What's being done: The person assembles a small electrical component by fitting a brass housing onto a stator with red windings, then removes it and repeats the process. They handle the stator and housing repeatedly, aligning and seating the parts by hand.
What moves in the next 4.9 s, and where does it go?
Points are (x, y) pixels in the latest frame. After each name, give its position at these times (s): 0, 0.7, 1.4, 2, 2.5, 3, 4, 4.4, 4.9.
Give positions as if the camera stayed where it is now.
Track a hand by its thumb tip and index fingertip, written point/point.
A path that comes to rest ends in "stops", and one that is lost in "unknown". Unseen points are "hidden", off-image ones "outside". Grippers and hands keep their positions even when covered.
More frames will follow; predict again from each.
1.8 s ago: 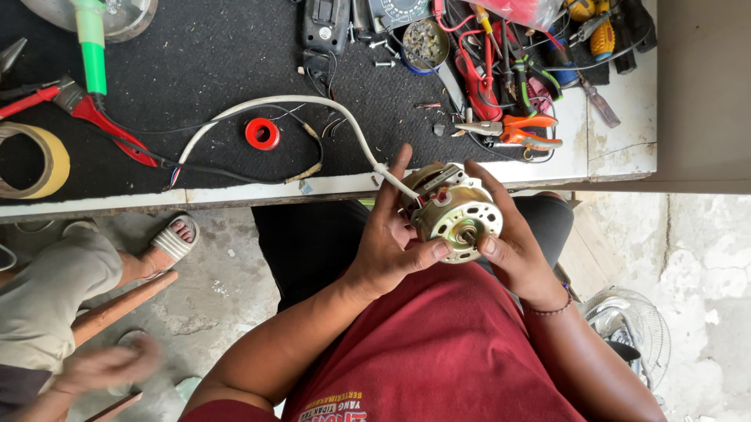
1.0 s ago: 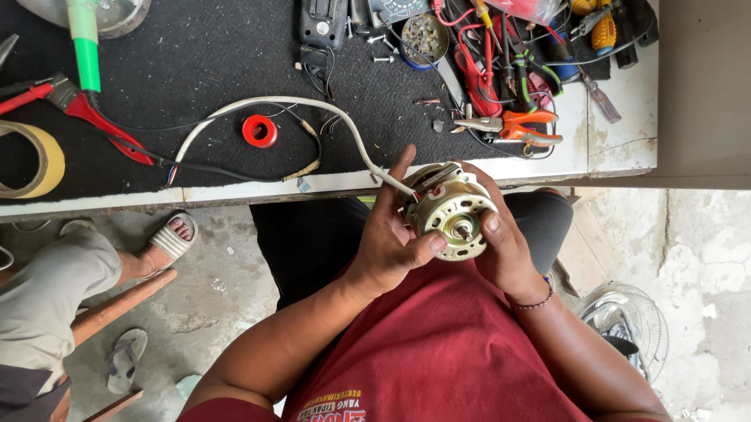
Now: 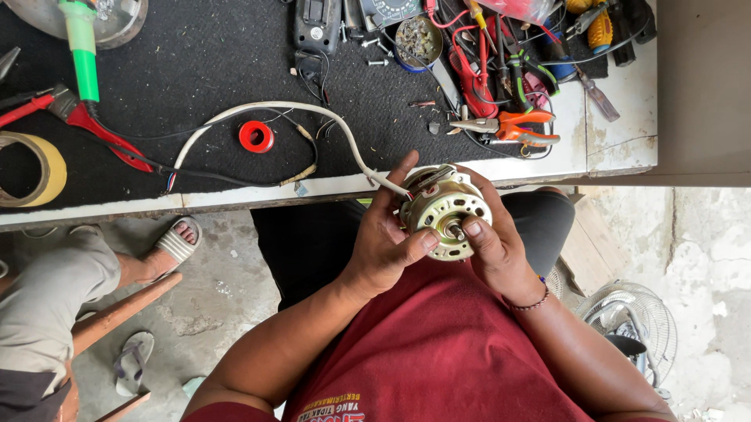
motor stator with red windings, brass housing and white cable: (446, 213) (448, 212) (467, 191) (464, 201) (466, 202) (468, 204) stops
left hand: (440, 238)/(414, 158) (443, 235)/(422, 162) (408, 193)/(420, 157) (418, 199)/(423, 158) (420, 197)/(427, 159) (423, 200)/(430, 162) (422, 205)/(430, 165) stops
right hand: (470, 222)/(457, 163) (491, 225)/(475, 153) (447, 238)/(511, 137) (437, 248)/(486, 157) (435, 246)/(485, 158) (432, 242)/(478, 157) (431, 252)/(480, 164) (430, 248)/(482, 167) (434, 246)/(482, 162)

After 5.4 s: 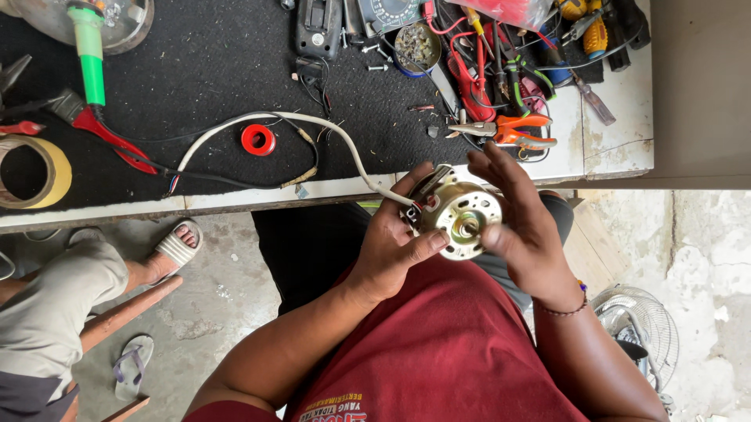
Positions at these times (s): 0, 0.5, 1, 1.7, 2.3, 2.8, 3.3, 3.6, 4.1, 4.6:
motor stator with red windings, brass housing and white cable: (456, 213) (449, 217) (446, 222) (448, 224) (446, 220) (452, 208) (457, 207) (466, 206) (471, 180) (454, 177)
brass end cover with side rod: hidden hidden hidden hidden hidden hidden hidden hidden (421, 207) (411, 196)
left hand: (441, 238)/(428, 168) (455, 261)/(430, 172) (448, 250)/(429, 178) (449, 246)/(433, 180) (446, 241)/(432, 175) (406, 205)/(424, 164) (420, 200)/(429, 161) (428, 211)/(434, 164) (446, 241)/(426, 158) (452, 238)/(422, 153)
right hand: (488, 233)/(494, 151) (473, 205)/(457, 157) (461, 217)/(438, 165) (469, 214)/(449, 165) (478, 207)/(456, 150) (420, 251)/(459, 166) (428, 248)/(463, 165) (435, 245)/(471, 162) (454, 215)/(475, 137) (425, 213)/(460, 128)

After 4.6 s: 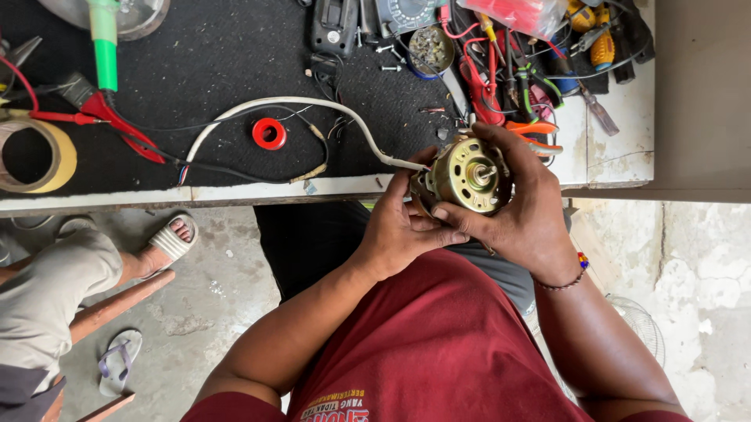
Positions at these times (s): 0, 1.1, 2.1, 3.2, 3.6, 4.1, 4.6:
motor stator with red windings, brass housing and white cable: (469, 177) (464, 174) (461, 175) (489, 131) (501, 115) (507, 108) (468, 128)
brass end cover with side rod: (422, 195) (422, 202) (420, 202) (400, 205) (375, 174) (378, 143) (374, 136)
metal rotor with long shaft: hidden hidden hidden (443, 170) (456, 154) (475, 132) (455, 141)
left hand: (463, 238)/(435, 152) (462, 232)/(431, 161) (461, 224)/(423, 153) (431, 238)/(398, 159) (399, 215)/(359, 135) (403, 177)/(359, 112) (400, 162)/(397, 129)
right hand: (439, 211)/(477, 129) (444, 210)/(475, 130) (442, 203)/(472, 123) (477, 161)/(498, 93) (508, 129)/(492, 83) (528, 115)/(496, 75) (502, 122)/(458, 101)

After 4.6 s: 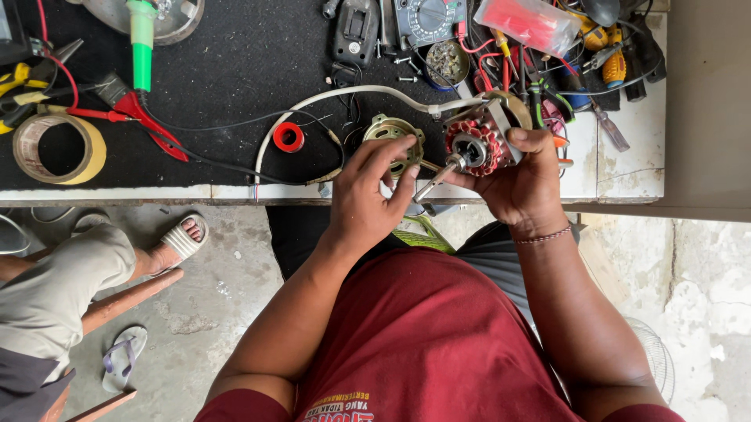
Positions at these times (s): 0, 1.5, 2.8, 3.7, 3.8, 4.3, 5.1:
motor stator with red windings, brass housing and white cable: (482, 138) (440, 169) (454, 185) (453, 212) (452, 214) (446, 222) (452, 222)
metal rotor with long shaft: (469, 150) (441, 169) (465, 189) (465, 215) (464, 219) (458, 229) (462, 230)
left hand: (415, 169)/(414, 137) (411, 165)/(426, 155) (442, 189)/(440, 162) (441, 209)/(434, 162) (441, 210)/(436, 165) (456, 258)/(442, 182) (464, 259)/(452, 182)
right hand: (516, 133)/(473, 112) (522, 152)/(493, 149) (482, 203)/(473, 190) (468, 238)/(479, 189) (476, 241)/(472, 195) (482, 255)/(470, 226) (476, 251)/(470, 235)

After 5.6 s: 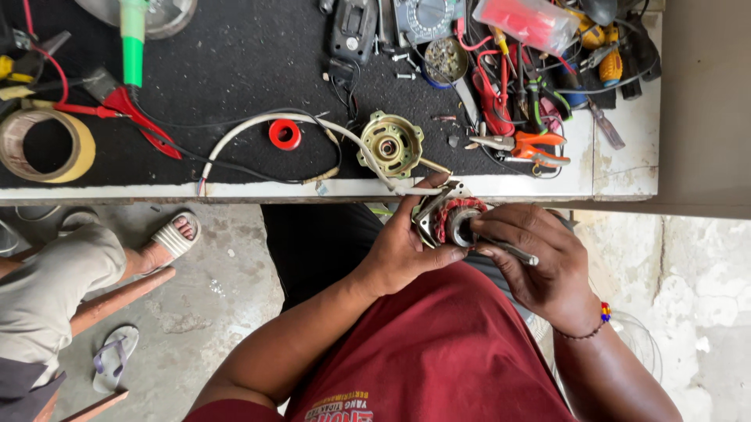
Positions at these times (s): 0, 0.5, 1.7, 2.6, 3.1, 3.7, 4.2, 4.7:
metal rotor with long shaft: (465, 225) (545, 201) (550, 97) (528, 98) stops
left hand: (462, 256)/(445, 177) (449, 253)/(440, 175) (443, 250)/(428, 171) (449, 242)/(431, 168) (459, 242)/(421, 157) (464, 243)/(435, 170) (462, 251)/(435, 177) (450, 249)/(433, 182)
right hand: (481, 244)/(475, 231) (605, 206)/(598, 190) (594, 88)/(578, 80) (602, 94)/(609, 75) (446, 247)/(477, 171) (441, 245)/(477, 183) (436, 253)/(478, 190) (427, 251)/(478, 193)

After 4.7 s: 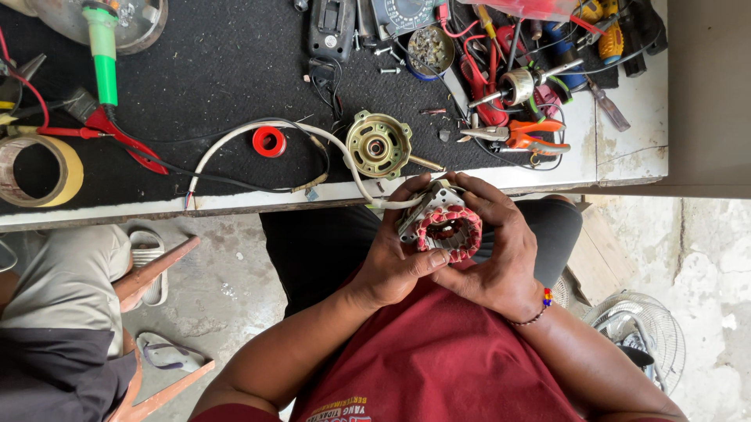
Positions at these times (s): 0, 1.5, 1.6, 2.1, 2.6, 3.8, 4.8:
motor stator with red windings, brass housing and white cable: (442, 225) (452, 214) (452, 214) (450, 217) (451, 219) (442, 208) (437, 207)
left hand: (442, 251)/(422, 181) (449, 240)/(427, 169) (445, 239)/(425, 170) (446, 239)/(427, 172) (448, 242)/(428, 175) (439, 229)/(421, 163) (438, 234)/(420, 170)
right hand: (415, 257)/(464, 194) (424, 245)/(469, 177) (424, 242)/(469, 176) (424, 243)/(465, 178) (423, 248)/(465, 183) (490, 212)/(472, 174) (536, 107)/(516, 58)

